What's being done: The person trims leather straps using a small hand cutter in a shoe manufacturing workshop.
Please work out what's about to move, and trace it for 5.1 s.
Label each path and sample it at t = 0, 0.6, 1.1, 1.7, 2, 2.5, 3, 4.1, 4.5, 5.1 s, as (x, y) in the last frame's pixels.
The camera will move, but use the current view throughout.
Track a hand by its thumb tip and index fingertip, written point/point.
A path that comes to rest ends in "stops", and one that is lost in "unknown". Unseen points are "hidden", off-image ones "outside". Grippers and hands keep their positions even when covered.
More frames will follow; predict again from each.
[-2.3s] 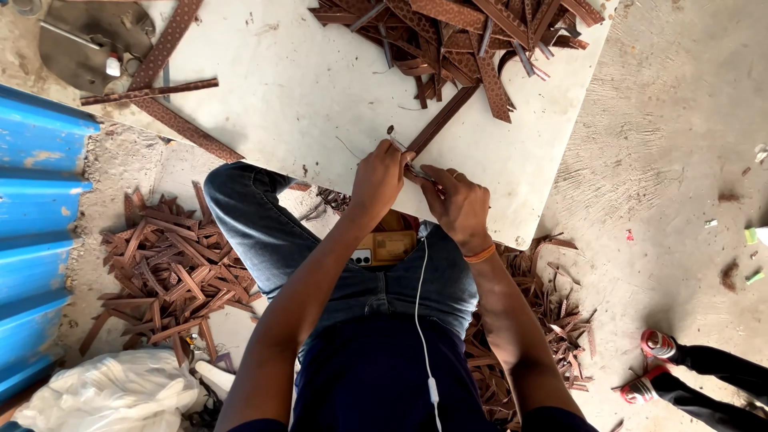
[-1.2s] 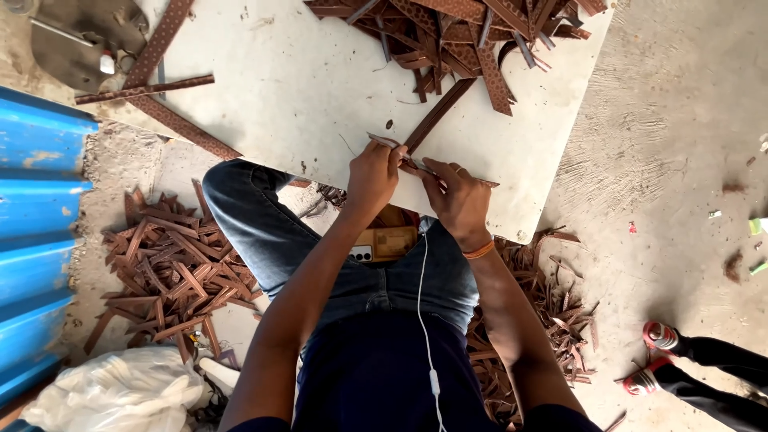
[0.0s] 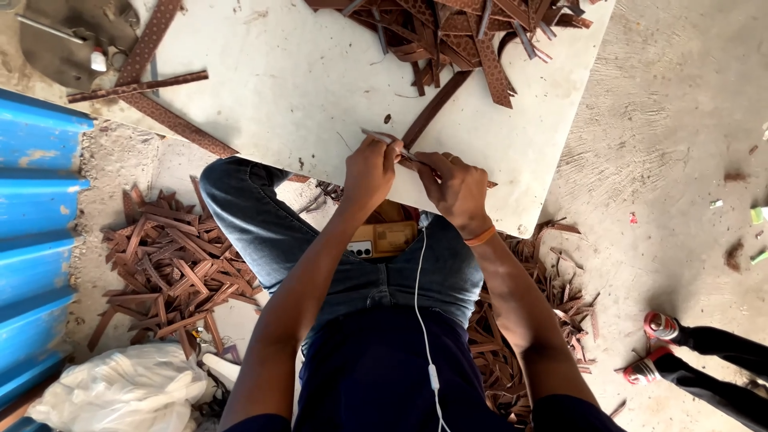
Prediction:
left hand: (399, 145)/(395, 151) (398, 151)/(396, 154) (402, 165)/(403, 158) (396, 151)/(396, 154) (392, 148)/(395, 149) (398, 157)/(397, 153) (395, 155)/(396, 150) (389, 148)/(395, 150) (395, 156)/(397, 149) (383, 148)/(379, 149)
right hand: (419, 161)/(420, 155) (420, 166)/(424, 154) (421, 166)/(423, 159) (419, 168)/(423, 162) (416, 170)/(423, 159) (418, 165)/(424, 154) (416, 161)/(422, 153) (416, 163)/(421, 160) (411, 175)/(416, 165) (401, 166)/(409, 158)

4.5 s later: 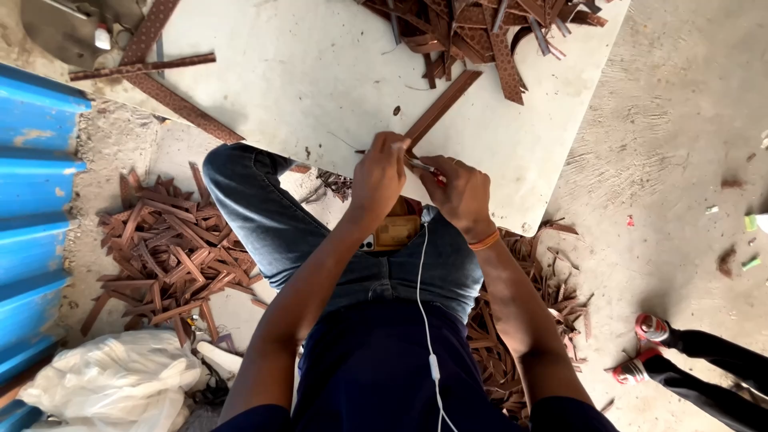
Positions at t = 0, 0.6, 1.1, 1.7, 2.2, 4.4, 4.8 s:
red-handled thread snips: (427, 169) (419, 160) (421, 156) (420, 162) (416, 156) (476, 139) (489, 150)
left hand: (403, 148)/(405, 141) (391, 140)/(386, 141) (382, 138)/(384, 137) (375, 136)/(377, 139) (376, 140)/(380, 143) unknown
right hand: (418, 168)/(424, 158) (409, 159)/(417, 151) (413, 160)/(422, 149) (410, 161)/(421, 154) (404, 157)/(418, 155) (464, 142)/(481, 128) (463, 156)/(496, 129)

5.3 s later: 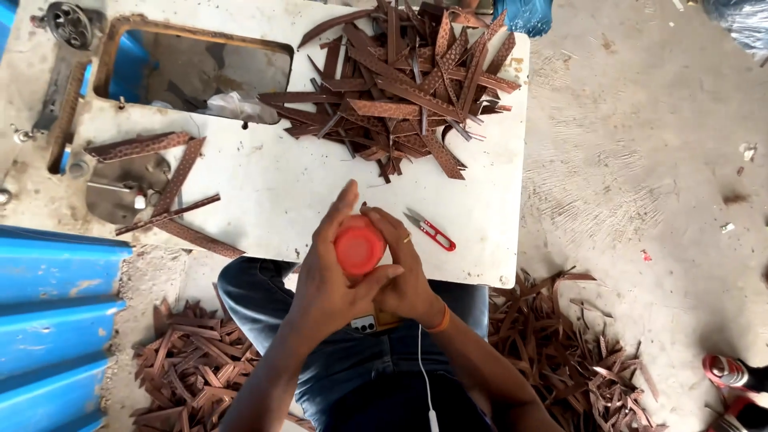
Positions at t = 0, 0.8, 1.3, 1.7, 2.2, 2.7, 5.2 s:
red plastic water bottle: (359, 244) (377, 265) (372, 275) (354, 267) (368, 274) (460, 304) outside
red bottle cap: (358, 248) (383, 274) (377, 279) (374, 286) (287, 192) (307, 200) hidden
left hand: (401, 273)/(351, 208) (413, 304)/(387, 250) (407, 303)/(369, 248) (396, 314)/(376, 260) (309, 192)/(275, 175) (325, 199)/(297, 186) unknown
right hand: (351, 276)/(373, 215) (361, 298)/(360, 243) (355, 298)/(357, 242) (352, 309)/(354, 249) (360, 299)/(370, 269) (409, 388)/(472, 384) outside

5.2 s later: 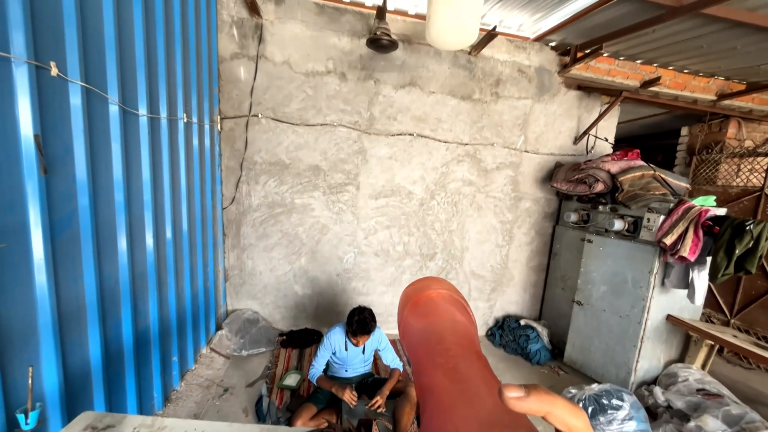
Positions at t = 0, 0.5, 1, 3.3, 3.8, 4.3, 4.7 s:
red plastic water bottle: (454, 366) (446, 408) outside hidden hidden outside outside

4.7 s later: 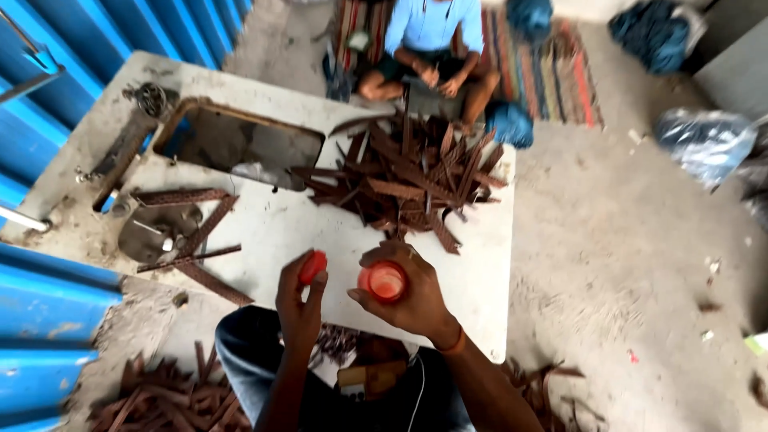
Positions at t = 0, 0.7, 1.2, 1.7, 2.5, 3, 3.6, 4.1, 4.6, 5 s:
red plastic water bottle: (380, 281) (392, 299) (400, 301) (393, 299) (323, 242) hidden hidden hidden hidden hidden
red bottle cap: (312, 268) (401, 291) (405, 290) (415, 296) (310, 214) hidden hidden hidden hidden hidden
smartphone in tan case: (371, 379) (371, 379) (371, 379) (371, 379) (371, 379) (371, 379) (371, 379) (374, 406) (378, 409) (371, 400)
left hand: (323, 273)/(311, 253) (409, 312)/(414, 279) (419, 319)/(406, 281) (386, 298)/(349, 248) (347, 266)/(308, 232) unknown
right hand: (354, 297)/(370, 262) (383, 306)/(394, 263) (376, 313)/(399, 265) (376, 323)/(405, 260) (376, 312)/(394, 273) (376, 316)/(387, 296) (378, 317)/(385, 300) (384, 333)/(386, 327) (421, 391)/(423, 381) (407, 397)/(409, 385)

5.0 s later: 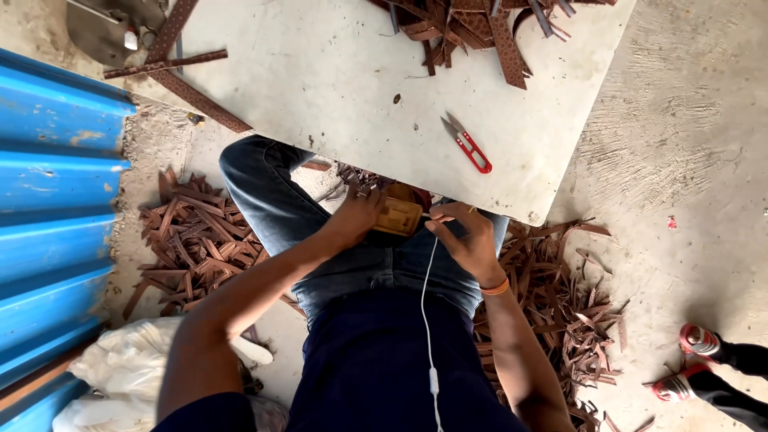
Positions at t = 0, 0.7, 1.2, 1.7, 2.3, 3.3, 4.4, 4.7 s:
smartphone in tan case: (391, 216) (481, 271) (594, 310) (585, 302) (500, 229) (496, 231) (490, 249) (469, 239)
left hand: (369, 220)/(382, 190) (449, 252)/(489, 245) (492, 389)/(527, 390) (441, 359)/(444, 357) (452, 358)/(463, 358) (456, 345)/(469, 348) (447, 332)/(461, 334) (450, 335)/(464, 336)
right hand: (430, 223)/(434, 211) (481, 287)/(464, 261) (641, 340)/(585, 291) (632, 324)/(568, 283) (486, 217)/(497, 206) (480, 232)/(493, 214) (472, 265)/(492, 244) (455, 259)/(465, 233)

